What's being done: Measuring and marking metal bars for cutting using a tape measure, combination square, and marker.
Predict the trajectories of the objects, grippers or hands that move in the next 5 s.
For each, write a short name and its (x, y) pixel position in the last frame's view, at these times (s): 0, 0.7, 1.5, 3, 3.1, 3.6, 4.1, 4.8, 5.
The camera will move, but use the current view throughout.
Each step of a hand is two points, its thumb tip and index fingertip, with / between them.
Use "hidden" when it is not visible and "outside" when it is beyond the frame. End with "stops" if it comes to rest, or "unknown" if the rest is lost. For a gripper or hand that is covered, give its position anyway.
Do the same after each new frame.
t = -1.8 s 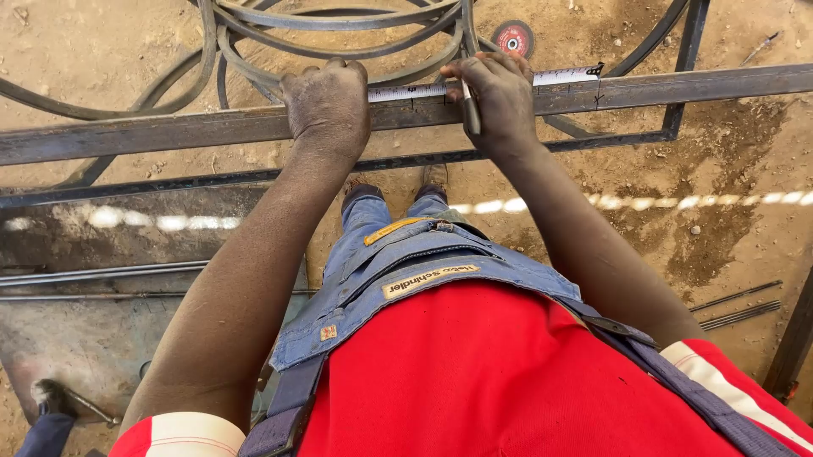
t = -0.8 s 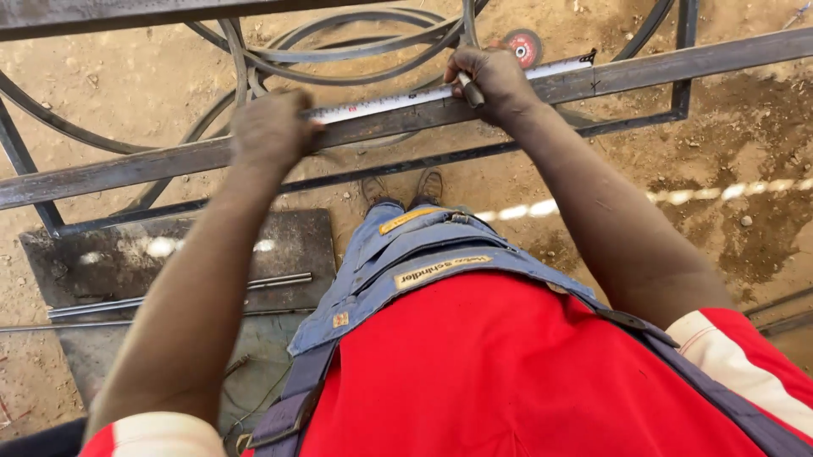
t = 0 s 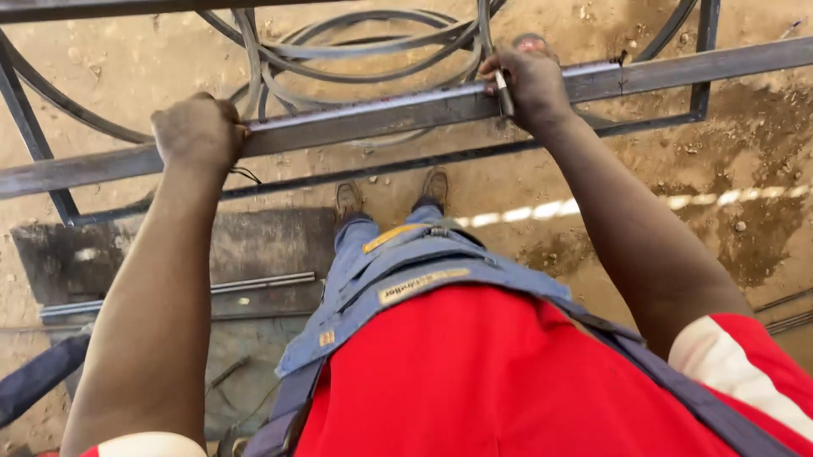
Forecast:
black and white marker: (503, 93) (494, 132) (453, 126) (417, 124) (417, 125) (412, 128) (386, 129) (363, 138) (355, 132)
right hand: (495, 49)/(488, 68) (475, 112)/(468, 101) (433, 115)/(436, 106) (397, 118)/(399, 106) (397, 118)/(399, 106) (388, 121)/(389, 111) (366, 123)/(366, 110) (341, 134)/(339, 122) (333, 127)/(333, 117)

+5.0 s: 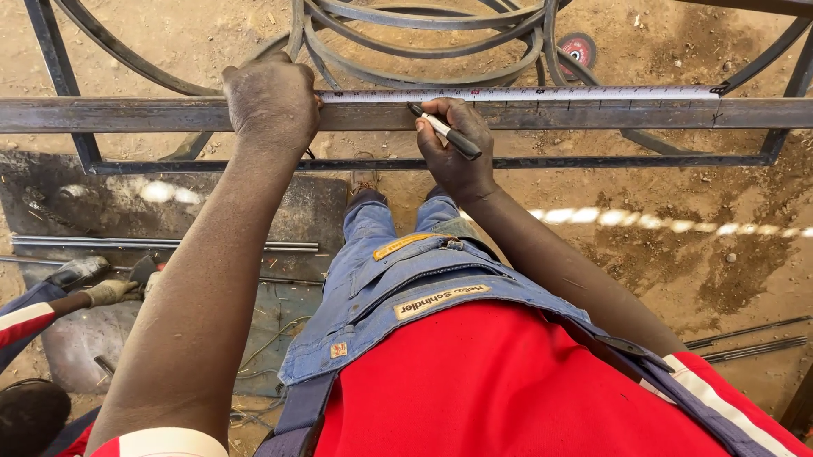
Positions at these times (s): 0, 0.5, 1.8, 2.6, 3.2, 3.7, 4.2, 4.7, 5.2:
black and white marker: (446, 131) (444, 129) (687, 154) (619, 149) (563, 154) (521, 152) (503, 150) (457, 150) (407, 152)
right hand: (422, 121)/(426, 110) (421, 118)/(425, 107) (675, 169)/(678, 144) (609, 170)/(630, 124) (560, 173)/(560, 138) (521, 170)/(537, 164) (501, 171)/(520, 161) (457, 169)/(477, 165) (409, 174)/(428, 170)

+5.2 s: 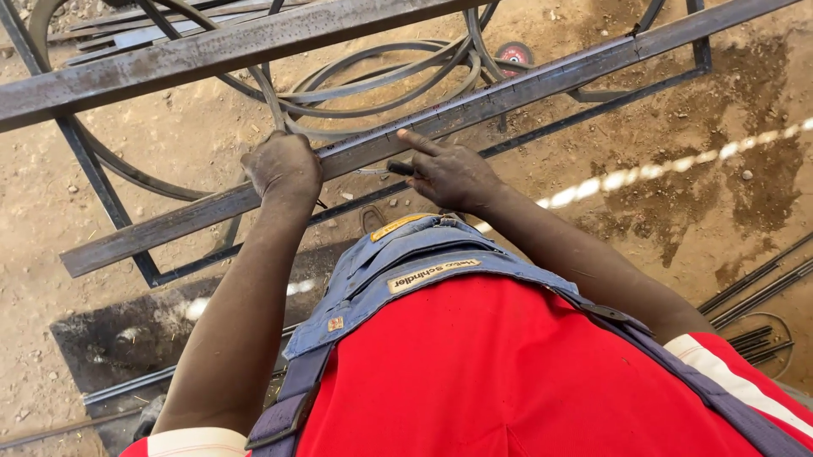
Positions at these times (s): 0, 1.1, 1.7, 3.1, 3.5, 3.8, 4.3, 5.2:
tape measure with white blade: (467, 98) (472, 68) (534, 58) hidden hidden hidden hidden hidden
black and white marker: (401, 168) (562, 171) (796, 139) outside (796, 75) (753, 100) (717, 74) (684, 75)
yellow and black try square: hidden hidden outside (618, 73) (664, 51) (694, 35) (706, 24) (679, 35)
left hand: (307, 160)/(303, 157) (325, 166)/(310, 151) (567, 71)/(534, 46) (530, 83)/(529, 58) (557, 66)/(565, 37) (593, 58)/(585, 32) (601, 53)/(590, 29) (593, 57)/(577, 36)
right hand: (410, 184)/(424, 176) (545, 189)/(557, 192) (772, 130)/(768, 123) outside/(812, 64) (773, 72)/(764, 60) (742, 93)/(722, 87) (706, 67)/(699, 62) (678, 76)/(671, 76)

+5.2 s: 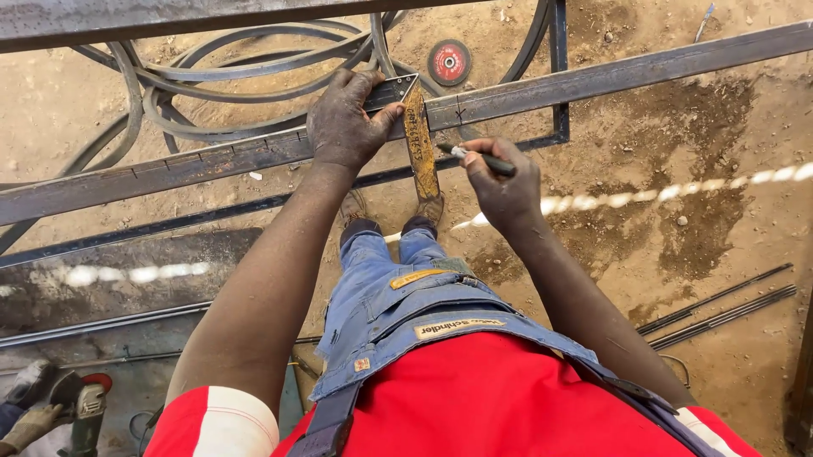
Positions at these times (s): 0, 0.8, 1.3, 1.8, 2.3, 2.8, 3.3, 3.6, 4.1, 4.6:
black and white marker: (476, 157) (445, 139) (424, 133) (450, 181) (443, 193) (405, 165) (380, 149) (396, 183) (403, 184) (373, 170)
yellow and black try square: (415, 127) (380, 140) (377, 139) (375, 154) (340, 164) (338, 165) (336, 157) (337, 158) (298, 168) (301, 167)
left hand: (401, 109)/(382, 81) (363, 115)/(348, 88) (363, 116)/(348, 91) (361, 118)/(348, 94) (335, 122)/(318, 103) (331, 122)/(318, 98) (331, 122)/(314, 96) (332, 121)/(316, 97) (300, 130)/(284, 104) (301, 130)/(287, 102)
right hand: (468, 157)/(465, 155) (440, 146)/(439, 131) (415, 140)/(415, 121) (442, 188)/(438, 178) (437, 199)/(435, 184) (396, 175)/(398, 161) (376, 159)/(373, 137) (397, 191)/(391, 185) (401, 194)/(396, 178) (372, 181)/(366, 167)

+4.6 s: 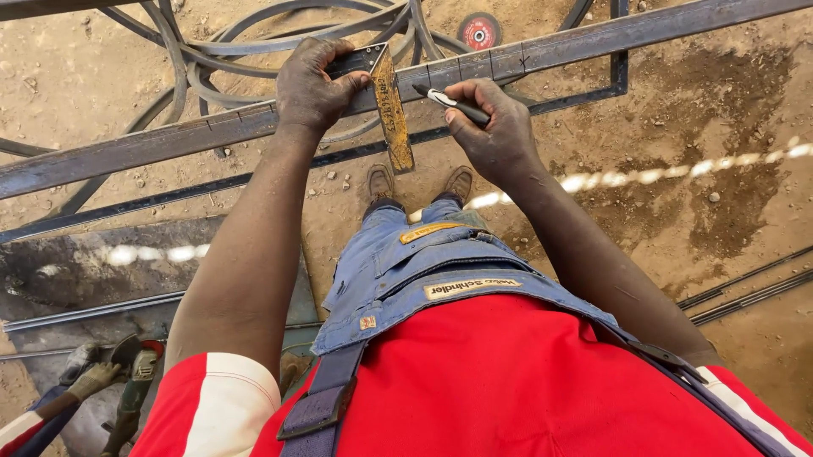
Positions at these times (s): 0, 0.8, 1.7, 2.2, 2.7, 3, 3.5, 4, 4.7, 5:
black and white marker: (452, 104) (433, 134) (424, 120) (398, 98) (421, 146) (485, 155) (520, 170) (418, 173) (396, 149) (368, 118)
yellow and black try square: (387, 96) (389, 98) (359, 104) (359, 104) (356, 104) (357, 103) (358, 101) (341, 105) (327, 108) (325, 107)
left hand: (366, 78)/(352, 49) (367, 78)/(353, 49) (335, 87)/(321, 56) (337, 85)/(322, 56) (334, 83)/(322, 58) (338, 84)/(320, 53) (339, 78)/(322, 50) (319, 88)/(302, 56) (302, 87)/(288, 61) (299, 89)/(284, 66)
right hand: (451, 115)/(446, 101) (431, 143)/(428, 128) (425, 131)/(416, 115) (399, 111)/(391, 92) (423, 156)/(421, 143) (483, 165)/(482, 148) (517, 176)/(522, 159) (413, 179)/(423, 163) (392, 161)/(397, 141) (364, 133)/(364, 110)

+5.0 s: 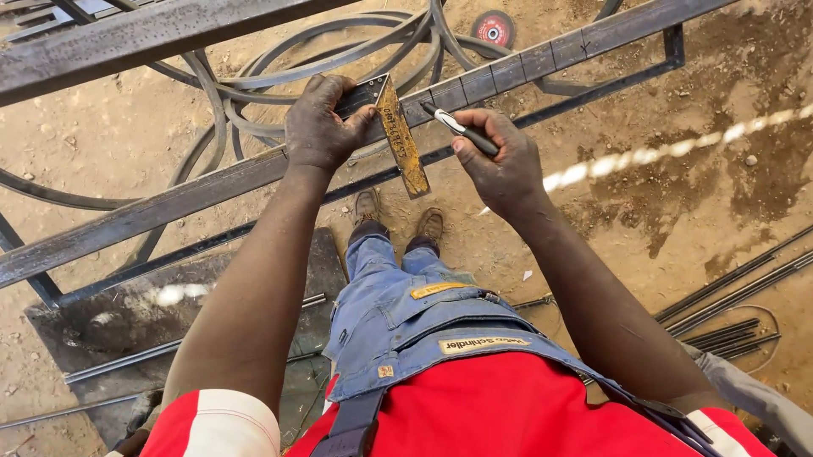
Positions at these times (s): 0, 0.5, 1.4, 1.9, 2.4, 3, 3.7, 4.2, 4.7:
black and white marker: (460, 128) (429, 118) (476, 185) (461, 176) (443, 165) (403, 150) (430, 182) (407, 171) (388, 162)
yellow and black try square: (396, 124) (392, 124) (373, 137) (371, 136) (368, 137) (368, 136) (338, 149) stops
left hand: (370, 111)/(355, 90) (368, 112)/(353, 93) (345, 119)/(334, 102) (340, 122)/(328, 101) (337, 122)/(324, 100) (338, 121)/(323, 102) (307, 135)/(290, 116) stops
right hand: (457, 143)/(455, 121) (428, 130)/(425, 110) (473, 199)/(472, 179) (459, 190)/(455, 172) (440, 180)/(439, 160) (403, 162)/(398, 153) (429, 195)/(424, 177) (407, 185)/(404, 164) (388, 175)/(383, 156)

